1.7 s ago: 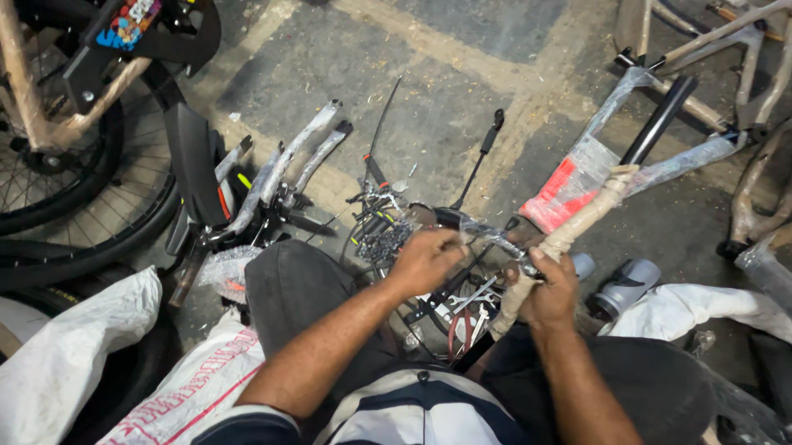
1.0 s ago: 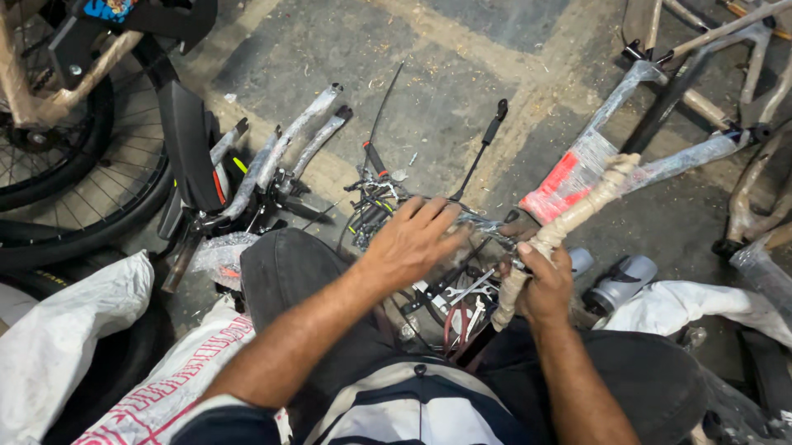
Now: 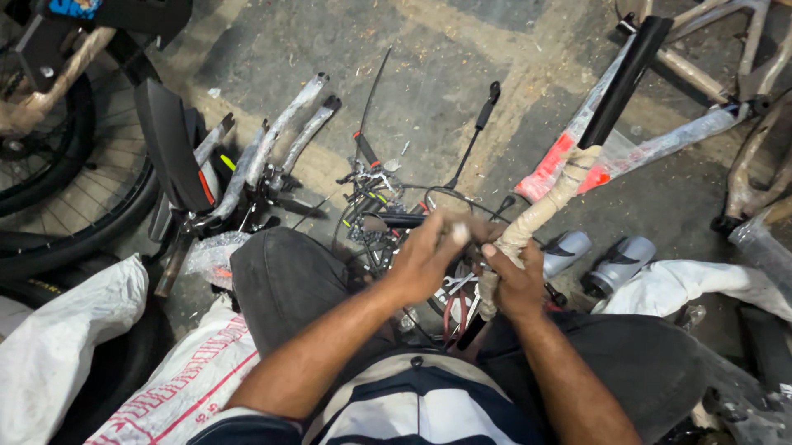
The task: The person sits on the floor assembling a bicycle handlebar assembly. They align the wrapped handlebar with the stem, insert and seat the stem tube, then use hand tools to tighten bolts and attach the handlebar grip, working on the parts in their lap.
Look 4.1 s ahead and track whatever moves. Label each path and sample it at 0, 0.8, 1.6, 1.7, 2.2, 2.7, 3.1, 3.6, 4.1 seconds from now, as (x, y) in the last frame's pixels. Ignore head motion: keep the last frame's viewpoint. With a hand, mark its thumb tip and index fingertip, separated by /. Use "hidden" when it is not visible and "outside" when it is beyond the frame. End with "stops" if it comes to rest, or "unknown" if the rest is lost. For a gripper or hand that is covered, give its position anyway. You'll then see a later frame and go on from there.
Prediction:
paper-wrapped handlebar with bare black ends: (510, 241) (507, 220) (362, 152) (361, 157) (375, 190) stops
left hand: (460, 236)/(460, 228) (459, 299)/(451, 267) (349, 197)/(348, 196) (357, 201)/(355, 198) (374, 212)/(364, 205) (393, 210)/(385, 195) (394, 211)/(385, 200) (405, 230)/(398, 212) (387, 224)/(393, 216)
right hand: (490, 248)/(491, 236) (533, 197)/(525, 196) (480, 253)/(490, 252) (469, 267)/(480, 263) (410, 276)/(410, 265) (410, 301)/(404, 293) (427, 317)/(416, 292) (418, 274)/(418, 269) (410, 299)/(413, 283)

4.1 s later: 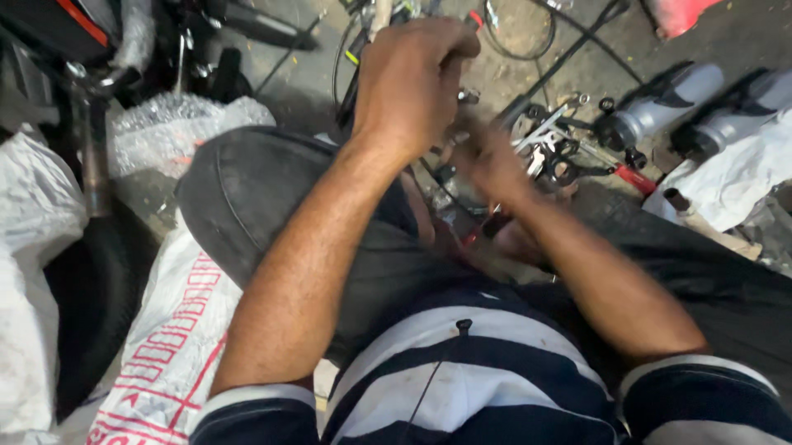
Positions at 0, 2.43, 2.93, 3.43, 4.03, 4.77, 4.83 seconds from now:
paper-wrapped handlebar with plastic-wrapped stem: (712, 229) (712, 229) (720, 243) outside outside (526, 129) (520, 130)
right hand: (458, 166)/(462, 142) (744, 259)/(761, 255) (690, 224)/(713, 223) outside unknown

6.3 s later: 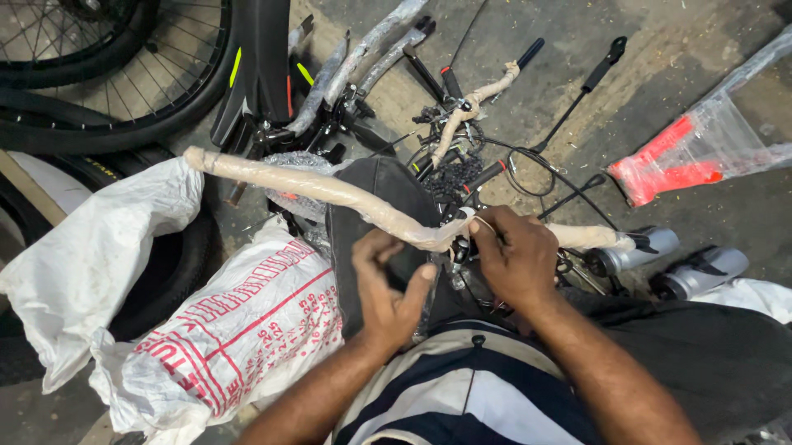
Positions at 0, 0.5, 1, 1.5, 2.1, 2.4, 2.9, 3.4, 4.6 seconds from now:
paper-wrapped handlebar with plastic-wrapped stem: (455, 232) (447, 235) (447, 232) (440, 229) (461, 228) (509, 153) (525, 165) (513, 161) (524, 157)
long silver offset ring spanner: hidden hidden hidden hidden hidden (558, 249) (549, 252) hidden (535, 195)
left hand: (434, 264)/(393, 234) (429, 230)/(420, 217) (427, 228)/(422, 217) (415, 225)/(415, 213) (461, 253)/(456, 210) (496, 179)/(494, 149) (517, 184)/(513, 161) (508, 180)/(494, 165) (511, 170)/(510, 161)
right hand: (472, 221)/(477, 222) (463, 249)/(467, 223) (474, 246)/(469, 224) (461, 245)/(459, 221) (487, 236)/(479, 213) (576, 197)/(586, 185) (530, 268)/(528, 261) (511, 268)/(506, 256) (535, 196)/(540, 190)

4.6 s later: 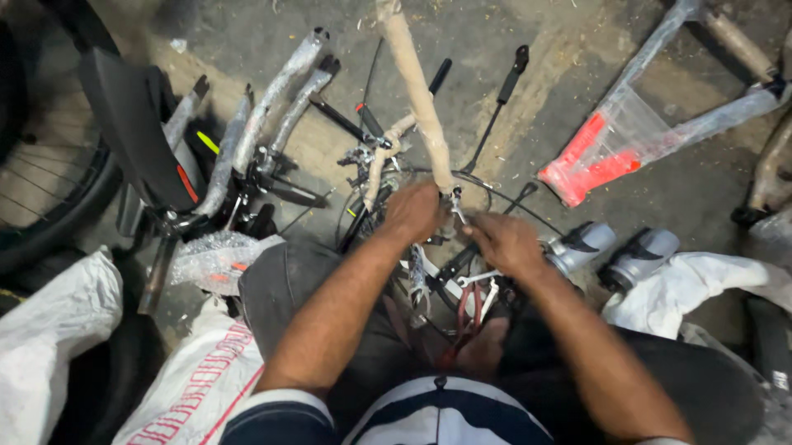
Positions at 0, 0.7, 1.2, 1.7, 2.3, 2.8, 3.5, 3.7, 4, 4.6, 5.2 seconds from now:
paper-wrapped handlebar with plastic-wrapped stem: (448, 192) (454, 194) (459, 189) (464, 192) (464, 197) (462, 215) (464, 201) (464, 209) (450, 201) (468, 200) (462, 208)
long silver offset ring spanner: (468, 225) (464, 224) (523, 245) (545, 231) (542, 218) (462, 238) (544, 208) (534, 234) (460, 224) (557, 198) (549, 235)
left hand: (440, 206)/(437, 195) (449, 215)/(443, 204) (450, 201)/(446, 192) (449, 202)/(447, 194) (459, 213)/(449, 205) (447, 219)/(440, 212) (451, 212)/(450, 206) (456, 218)/(447, 209) (447, 212)/(437, 213) (455, 209)/(452, 203) (453, 223)/(444, 209)
right hand: (468, 230)/(472, 220) (445, 233)/(455, 236) (489, 247)/(494, 225) (493, 236)/(511, 235) (507, 224)/(513, 224) (421, 234)/(427, 232) (487, 235)/(499, 236) (487, 246)/(500, 246) (454, 226)/(457, 226) (497, 230)/(502, 229) (515, 242)/(529, 234)

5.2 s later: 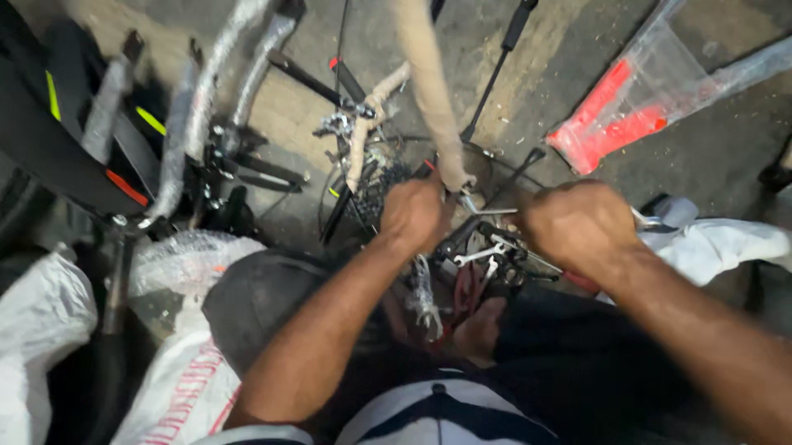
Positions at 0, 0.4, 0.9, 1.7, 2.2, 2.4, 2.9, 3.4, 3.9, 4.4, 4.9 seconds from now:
paper-wrapped handlebar with plastic-wrapped stem: (458, 184) (479, 188) (479, 185) (460, 177) (471, 179) (467, 185) (452, 187) (472, 186) (471, 200) (466, 196) (444, 206)
long silver offset ring spanner: (557, 215) (486, 225) (579, 202) (466, 203) (573, 196) (563, 217) (459, 212) (571, 202) (573, 225) (559, 234) (525, 251)
left hand: (448, 203)/(437, 185) (468, 200)/(459, 184) (466, 200)/(457, 182) (455, 192)/(444, 178) (459, 196)/(454, 176) (456, 198)/(454, 178) (449, 197)/(438, 186) (458, 200)/(457, 178) (465, 215)/(459, 195) (461, 212)/(456, 191) (443, 222)/(446, 198)
right hand: (518, 227)/(534, 216) (465, 235)/(469, 221) (506, 225)/(510, 219) (423, 206)/(429, 202) (508, 220)/(510, 211) (509, 234)/(521, 223) (426, 205)/(429, 199) (502, 227)/(504, 220) (508, 245)/(538, 240) (547, 253)/(581, 252) (525, 264)/(552, 266)

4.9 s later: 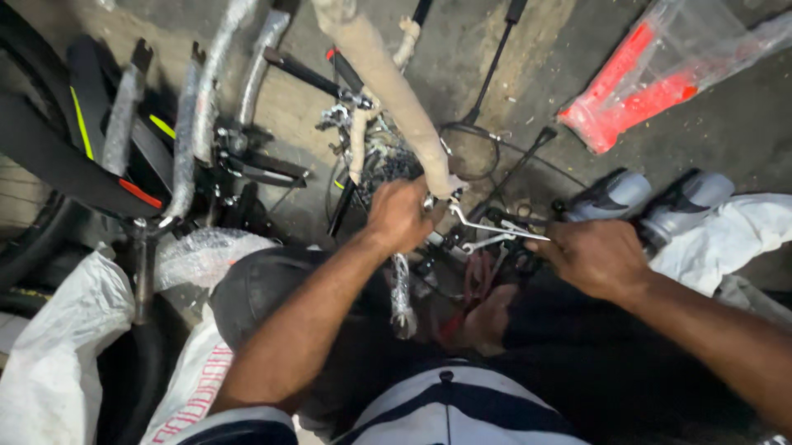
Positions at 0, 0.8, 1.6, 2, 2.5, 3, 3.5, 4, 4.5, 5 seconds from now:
paper-wrapped handlebar with plastic-wrapped stem: (444, 192) (456, 143) (625, 193) (628, 206) (654, 208) (623, 198) (635, 242) (625, 243) (614, 222) (615, 208)
long silver offset ring spanner: (532, 235) (464, 252) hidden hidden hidden hidden hidden hidden hidden hidden
left hand: (444, 209)/(446, 183) (477, 173)/(460, 143) (495, 193)/(508, 180) (515, 272)/(503, 247) (500, 259)/(497, 257) (489, 237)/(470, 198) (471, 239)/(484, 222) (491, 260)/(487, 246) (484, 206)/(466, 208) (470, 242)/(487, 229)
right hand: (532, 249)/(562, 249) (462, 262)/(463, 251) (686, 175)/(617, 169) (647, 157)/(606, 159) (746, 185)/(677, 171) (682, 171)/(633, 173) (666, 189)/(638, 187) (658, 189)/(628, 187) (625, 188)/(622, 190) (644, 168)/(636, 176)

